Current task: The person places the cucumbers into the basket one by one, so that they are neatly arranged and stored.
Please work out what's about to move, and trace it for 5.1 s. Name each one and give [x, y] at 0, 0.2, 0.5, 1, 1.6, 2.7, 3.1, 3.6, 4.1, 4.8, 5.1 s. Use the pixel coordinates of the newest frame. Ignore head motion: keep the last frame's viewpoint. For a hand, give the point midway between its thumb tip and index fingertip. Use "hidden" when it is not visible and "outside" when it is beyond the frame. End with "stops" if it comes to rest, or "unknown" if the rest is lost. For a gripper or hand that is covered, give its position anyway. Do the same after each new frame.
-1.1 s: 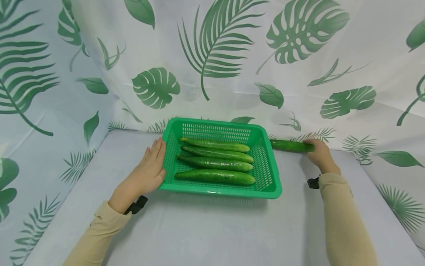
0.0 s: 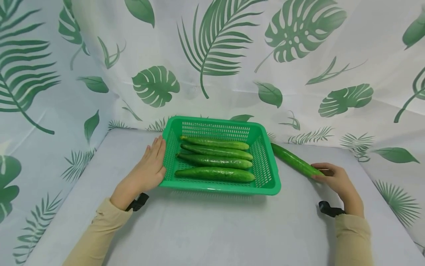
long green cucumber: [296, 162] [297, 163] [297, 163] [302, 162] [312, 155] [293, 118] [252, 126] [225, 161] [222, 176] [216, 181] [216, 181]
right hand: [316, 169] [318, 171] [318, 172] [326, 169] [344, 164] [331, 132] [295, 135] [262, 161] [254, 171] [253, 176] [253, 176]

